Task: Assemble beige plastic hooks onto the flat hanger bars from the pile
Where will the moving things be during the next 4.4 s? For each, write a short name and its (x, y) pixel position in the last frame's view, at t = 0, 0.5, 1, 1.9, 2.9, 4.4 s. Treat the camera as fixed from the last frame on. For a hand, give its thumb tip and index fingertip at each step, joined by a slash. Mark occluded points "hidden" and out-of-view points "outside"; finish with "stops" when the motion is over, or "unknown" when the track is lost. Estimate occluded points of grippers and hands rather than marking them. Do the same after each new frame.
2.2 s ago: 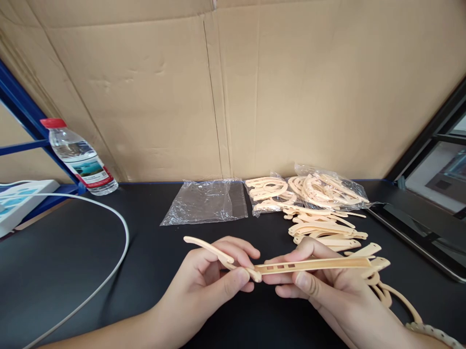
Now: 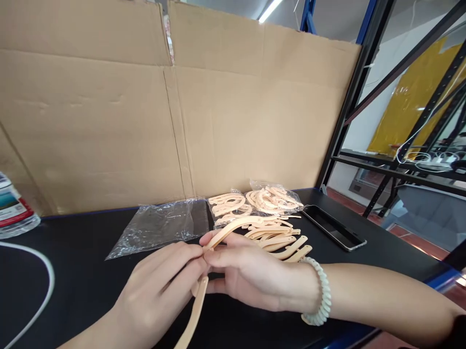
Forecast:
beige slotted hanger bar: (237, 223) (221, 237) (227, 211) (177, 274) (176, 315) (184, 306)
beige hanger end piece with curved notch: (197, 304) (203, 322) (225, 281) (230, 251) hidden hidden
left hand: (196, 271)/(209, 272) (198, 280)/(197, 301) (202, 269)/(201, 259) (206, 267)/(200, 268) (210, 298)/(202, 307) (213, 290)/(203, 305)
right hand: (199, 261)/(204, 244) (188, 284)/(197, 267) (210, 243)/(211, 237) (229, 250)/(233, 262) (224, 277)/(238, 285) (236, 263)/(244, 283)

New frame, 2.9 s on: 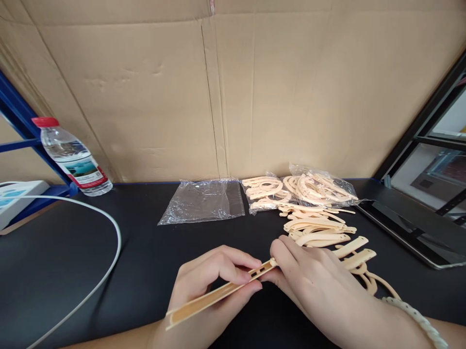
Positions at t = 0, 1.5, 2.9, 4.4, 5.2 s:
beige slotted hanger bar: (222, 292) (229, 285) (231, 279) (211, 248) (214, 237)
left hand: (254, 283)/(249, 293) (257, 276)/(249, 290) (259, 278)/(250, 288) (264, 254)/(262, 260) (259, 261)/(256, 262)
right hand: (270, 266)/(282, 275) (279, 251)/(287, 274) (280, 270)/(292, 286) (280, 261)/(264, 244) (281, 266)/(263, 264)

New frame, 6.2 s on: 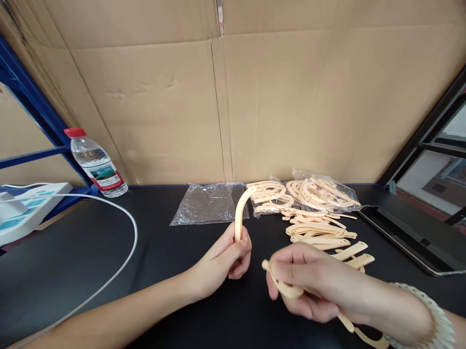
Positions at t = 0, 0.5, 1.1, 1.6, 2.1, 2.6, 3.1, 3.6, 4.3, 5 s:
beige slotted hanger bar: (240, 213) (256, 237) (251, 234) (234, 244) (222, 245) (225, 244) (228, 250) (224, 252) (228, 240) (218, 219)
beige hanger end piece with curved notch: (299, 293) (307, 254) (289, 229) (277, 248) (267, 257) (266, 260) (266, 264) (265, 261) (268, 253) (279, 215)
left hand: (252, 241)/(248, 253) (226, 227)/(241, 222) (247, 238)/(233, 205) (254, 244)/(252, 242) (252, 245)/(244, 250) (253, 245)/(244, 253) (256, 250)/(251, 261) (253, 249)/(249, 261) (255, 242)/(247, 247) (228, 215)/(224, 219)
right hand: (265, 269)/(275, 300) (279, 223)/(280, 243) (275, 232)/(286, 253) (267, 252)/(257, 249) (270, 257)/(256, 256) (268, 261)/(255, 265) (270, 262)/(259, 274) (278, 259)/(263, 268) (269, 255)/(264, 269) (296, 222)/(289, 224)

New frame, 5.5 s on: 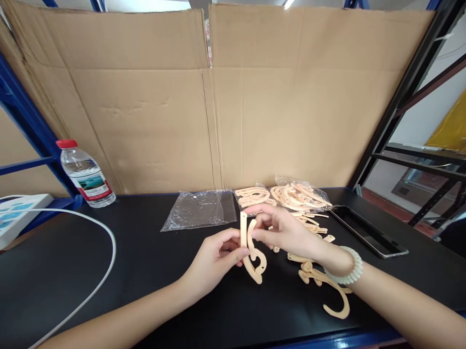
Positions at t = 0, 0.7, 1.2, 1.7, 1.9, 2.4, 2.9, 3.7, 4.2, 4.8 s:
beige slotted hanger bar: (245, 250) (234, 247) (234, 246) (233, 248) (235, 249) (184, 217) (179, 216) (196, 237) (224, 244) (232, 255)
beige hanger end piece with curved notch: (254, 252) (249, 242) (247, 243) (246, 243) (248, 245) (198, 231) (191, 232) (205, 257) (235, 245) (245, 248)
beige preassembled folding hanger arm: hidden hidden hidden (284, 196) (289, 178) (220, 209) (223, 222) (226, 232) (242, 233) (236, 231)
left hand: (250, 247)/(251, 245) (241, 244)/(237, 246) (243, 241)/(239, 249) (243, 242)/(238, 249) (242, 242)/(239, 250) (210, 206)/(207, 209) (209, 208)/(193, 215) (225, 225)/(216, 229) (231, 241)/(224, 240) (242, 256)/(234, 258)
right hand: (252, 233)/(243, 214) (283, 197)/(277, 197) (295, 207)/(293, 209) (289, 205)/(290, 205) (293, 189)/(292, 190) (223, 213)/(227, 213) (253, 232)/(238, 222) (235, 237)/(233, 232) (252, 232)/(247, 232) (307, 236)/(300, 237)

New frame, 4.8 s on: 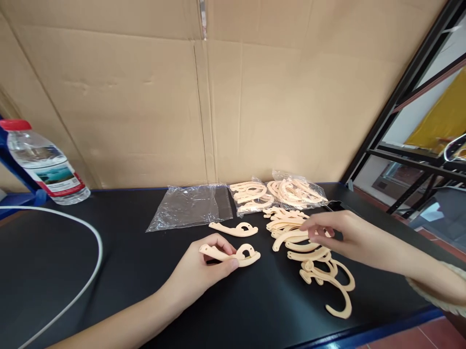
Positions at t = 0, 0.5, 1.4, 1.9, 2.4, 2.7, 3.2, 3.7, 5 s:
beige slotted hanger bar: (229, 259) (235, 253) (233, 255) (233, 255) (233, 255) (233, 255) (233, 255) (233, 255) (256, 244)
beige hanger end piece with curved notch: (244, 250) (248, 242) (246, 244) (246, 244) (246, 244) (246, 244) (246, 244) (246, 244) hidden
beige plastic hook: (340, 293) (340, 293) (338, 290) (287, 235) (210, 229) (202, 216) (194, 209) (195, 214) (208, 227)
left hand: (240, 260)/(231, 261) (233, 256)/(234, 251) (219, 234)/(221, 234) (220, 231)/(217, 221) (227, 239)/(225, 233) (214, 224)/(213, 225) (204, 214)/(204, 220) (205, 218)/(203, 225) (227, 245)/(221, 247)
right hand: (310, 236)/(302, 236) (347, 267)/(345, 271) (320, 270)/(326, 279) (293, 222)/(301, 229) (223, 238)/(232, 235) (228, 217)/(230, 232) (226, 248)/(222, 248) (239, 229)/(232, 231) (257, 242)/(236, 244)

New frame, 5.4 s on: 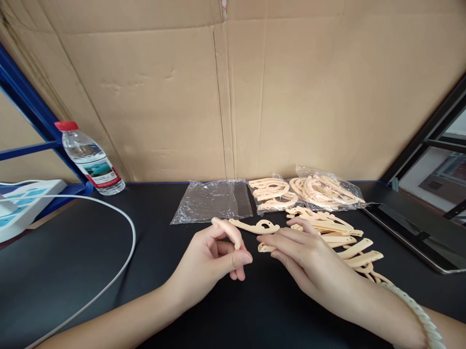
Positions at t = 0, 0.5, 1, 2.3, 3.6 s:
beige plastic hook: (229, 232) (237, 227) (243, 232) (242, 236) (241, 230)
left hand: (254, 252)/(240, 253) (252, 243)/(253, 242) (255, 254)/(255, 254) (254, 257)/(256, 255) (254, 251)/(259, 250)
right hand: (279, 249)/(257, 245) (274, 250)/(259, 252) (274, 253)/(261, 258) (273, 250)/(262, 255) (275, 252)/(269, 258)

